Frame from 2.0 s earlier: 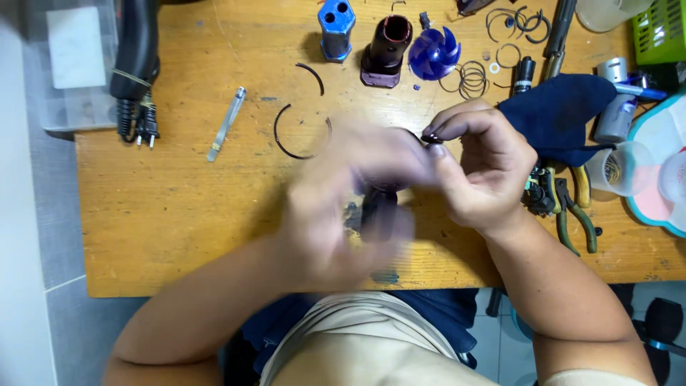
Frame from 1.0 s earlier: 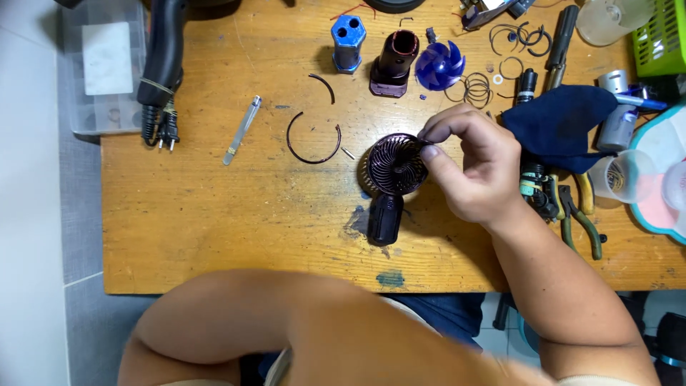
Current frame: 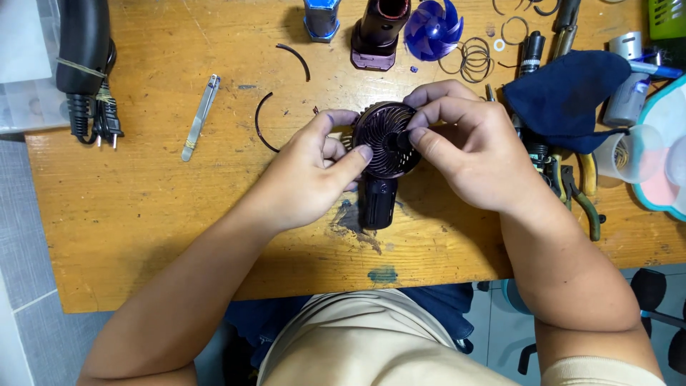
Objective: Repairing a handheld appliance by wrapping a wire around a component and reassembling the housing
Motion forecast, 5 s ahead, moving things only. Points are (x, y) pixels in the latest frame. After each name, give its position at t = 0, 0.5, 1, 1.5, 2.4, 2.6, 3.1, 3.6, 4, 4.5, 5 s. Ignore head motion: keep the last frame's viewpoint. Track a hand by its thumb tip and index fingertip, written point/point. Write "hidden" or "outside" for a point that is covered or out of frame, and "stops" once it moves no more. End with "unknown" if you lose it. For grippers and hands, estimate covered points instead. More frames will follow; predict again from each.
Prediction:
dark purple handheld fan: (384, 157) (389, 147) (391, 138) (396, 128) (395, 118) (396, 119) (397, 124) stops
small round dark grille cap: (402, 139) (407, 131) (414, 131) (421, 132) (418, 131) (419, 130) (419, 135) (424, 139) (427, 142) hidden hidden
left hand: (368, 151)/(362, 125) (374, 152)/(352, 116) (386, 168)/(349, 115) (390, 177)/(351, 115) (396, 179)/(349, 114) (396, 178)/(349, 115) (395, 187)/(345, 113) (394, 191)/(349, 107) (396, 194)/(348, 107) (398, 179)/(356, 114) (400, 177)/(359, 113)
right hand: (415, 132)/(413, 135) (417, 126)/(412, 123) (425, 126)/(419, 124) (433, 136)/(429, 125) (434, 134)/(431, 126) (430, 132)/(432, 124) (431, 135)/(433, 130) (436, 141)/(434, 132) (438, 142)/(435, 135) (430, 142)/(431, 130) (424, 141)/(431, 130)

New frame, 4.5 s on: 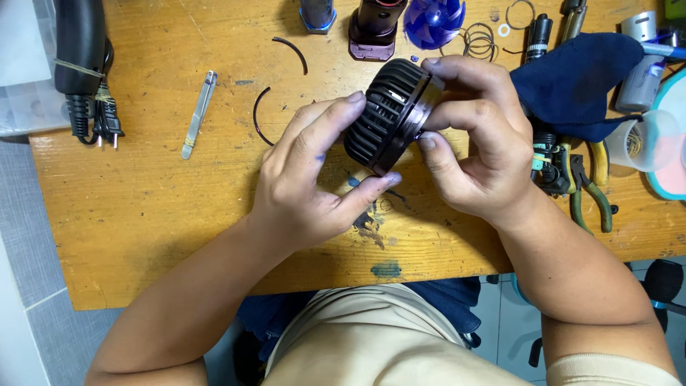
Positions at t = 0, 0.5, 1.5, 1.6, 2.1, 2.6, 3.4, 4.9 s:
dark purple handheld fan: (392, 117) (391, 117) (389, 115) (390, 115) (392, 121) (402, 145) (380, 157) (388, 142)
small round dark grille cap: hidden hidden hidden hidden hidden (412, 157) (387, 157) (389, 122)
left hand: (397, 172)/(350, 105) (398, 170)/(353, 105) (388, 161)/(351, 96) (390, 164)/(349, 95) (378, 166)/(353, 94) (378, 174)/(370, 93) (381, 158)/(369, 112) (320, 158)/(307, 143)
right hand: (428, 133)/(429, 121) (422, 132)/(429, 121) (413, 131)/(425, 121) (413, 131)/(426, 120) (415, 146)/(447, 62) (414, 156)/(416, 84) (414, 137)/(389, 99) (407, 113)/(404, 83)

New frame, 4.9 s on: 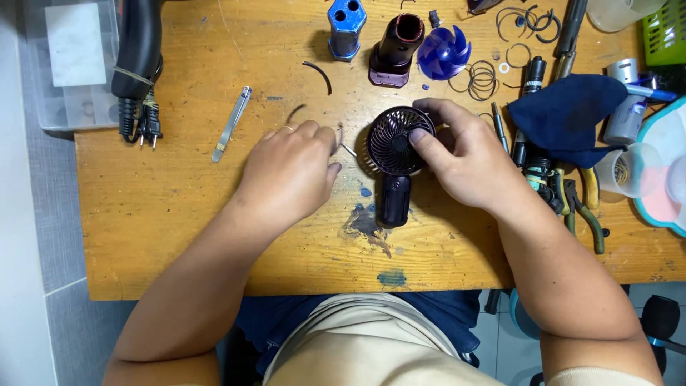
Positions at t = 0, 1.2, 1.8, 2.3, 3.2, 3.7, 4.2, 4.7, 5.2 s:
large C-shaped dark trim ring: (313, 127) (401, 162) (405, 137) stops
left hand: (336, 169)/(325, 156) (379, 176)/(388, 165) (369, 142)/(381, 126) (368, 148)/(374, 127) (379, 157)/(379, 116) (383, 170)/(381, 114) (380, 166)/(380, 113) (369, 161)/(383, 109) (369, 166)/(386, 106)
right hand: (418, 133)/(416, 107) (416, 154)/(406, 145) (434, 123)/(436, 110) (430, 115)/(429, 105) (433, 129)/(428, 119) (433, 128)/(428, 121) (441, 125)/(429, 122) (457, 142)/(433, 131) (443, 140)/(432, 133)

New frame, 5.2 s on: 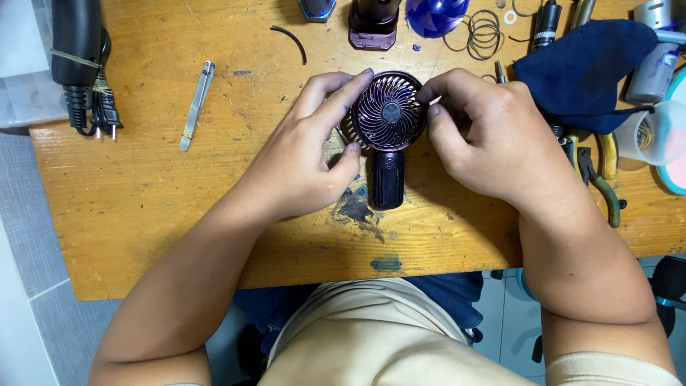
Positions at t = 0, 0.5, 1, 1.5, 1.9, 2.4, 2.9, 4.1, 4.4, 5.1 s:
dark purple handheld fan: (389, 130) (389, 131) (388, 132) (389, 132) (388, 131) (387, 131) (387, 131) (387, 133) (389, 137) (376, 147)
large C-shaped dark trim ring: (391, 105) (391, 105) (392, 106) (391, 106) (392, 106) (391, 105) (389, 104) (388, 109) (391, 115) (384, 125)
small round dark grille cap: (391, 112) (391, 112) (390, 113) (390, 114) (390, 113) (390, 113) (389, 111) (387, 117) (389, 126) (382, 136)
left hand: (354, 146)/(368, 74) (361, 142)/(370, 69) (355, 137)/(369, 75) (352, 131)/(368, 78) (349, 128)/(369, 74) (352, 126)/(367, 78) (356, 128)/(366, 77) (357, 130)/(367, 82) (356, 113)/(366, 86) (350, 113)/(367, 76)
right hand: (437, 111)/(425, 103) (426, 117)/(425, 96) (426, 118)/(419, 79) (422, 118)/(413, 82) (425, 102)/(416, 77) (421, 103)/(416, 77) (424, 93)/(414, 73) (415, 83)/(419, 76) (419, 88)/(424, 80) (411, 104)/(413, 87)

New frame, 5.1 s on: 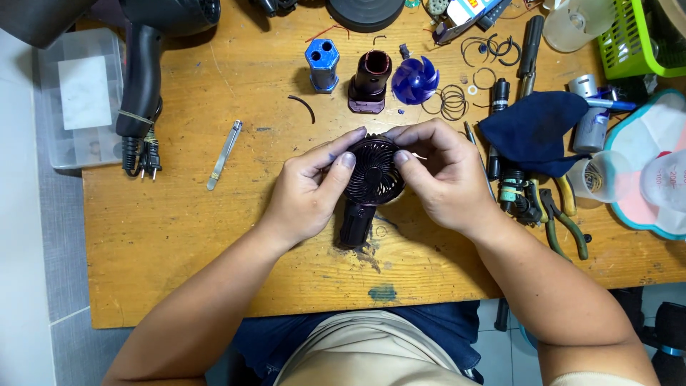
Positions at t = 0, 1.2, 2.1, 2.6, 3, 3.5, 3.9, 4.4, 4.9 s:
dark purple handheld fan: (370, 186) (369, 180) (369, 177) (372, 174) (378, 168) (368, 176) (368, 187) (374, 191) (380, 200)
large C-shaped dark trim ring: (376, 169) (373, 162) (371, 162) (375, 157) (379, 151) (369, 162) (371, 178) (377, 185) (382, 192)
small round dark grille cap: (374, 177) (371, 167) (368, 168) (374, 162) (378, 155) (369, 169) (370, 185) (376, 192) (380, 198)
left hand: (349, 160)/(363, 133) (342, 148)/(353, 118) (335, 148)/(347, 117) (342, 154)/(353, 118) (354, 173)/(350, 113) (343, 153)/(351, 128) (351, 164)/(351, 150) (362, 173)/(367, 151) (360, 178)/(368, 157)
right hand: (397, 154)/(399, 141) (398, 159)/(389, 126) (392, 176)/(389, 128) (399, 165)/(394, 122) (406, 156)/(401, 113) (397, 168)/(390, 128) (400, 168)/(395, 145) (408, 168)/(404, 149) (401, 165)/(399, 156)

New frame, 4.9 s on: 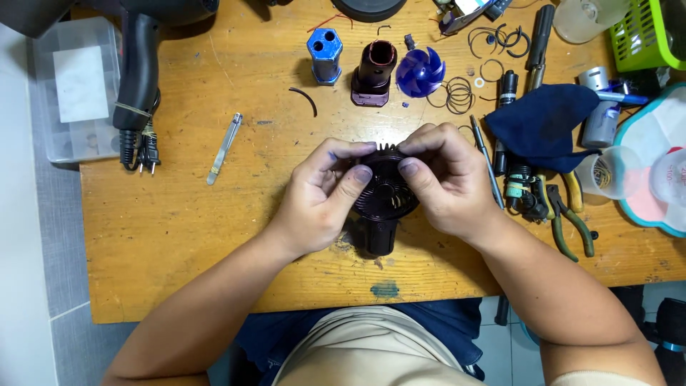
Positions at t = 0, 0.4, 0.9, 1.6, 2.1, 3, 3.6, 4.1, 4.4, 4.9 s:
dark purple handheld fan: (384, 195) (369, 182) (385, 169) (384, 177) (390, 174) (389, 167) (386, 166) (383, 163) (378, 166) (370, 167)
large C-shaped dark trim ring: (386, 188) (368, 164) (381, 146) (383, 162) (388, 159) (389, 150) (386, 149) (392, 156) (388, 169) (387, 173)
short curved dark trim piece: (307, 99) (307, 99) (307, 99) (307, 99) (307, 99) (311, 118) (358, 152) (348, 150) hidden hidden
small round dark grille cap: (384, 193) (367, 168) (382, 146) (381, 164) (389, 161) (389, 149) (386, 151) (394, 157) (389, 170) (390, 175)
left hand: (363, 173)/(371, 151) (343, 145)/(352, 126) (352, 163)/(355, 117) (366, 166)/(366, 130) (337, 133)/(345, 119) (307, 124)/(300, 117) (368, 167)/(353, 167) (356, 162)/(343, 166) (365, 170)/(355, 166) (383, 199)/(323, 219)
right hand: (405, 160)/(403, 150) (396, 168)/(385, 124) (430, 131)/(399, 113) (391, 159)/(388, 121) (393, 155)/(396, 126) (393, 144)/(403, 121) (422, 141)/(403, 115) (412, 158)/(424, 146) (406, 172)/(424, 176) (399, 159)/(398, 153)

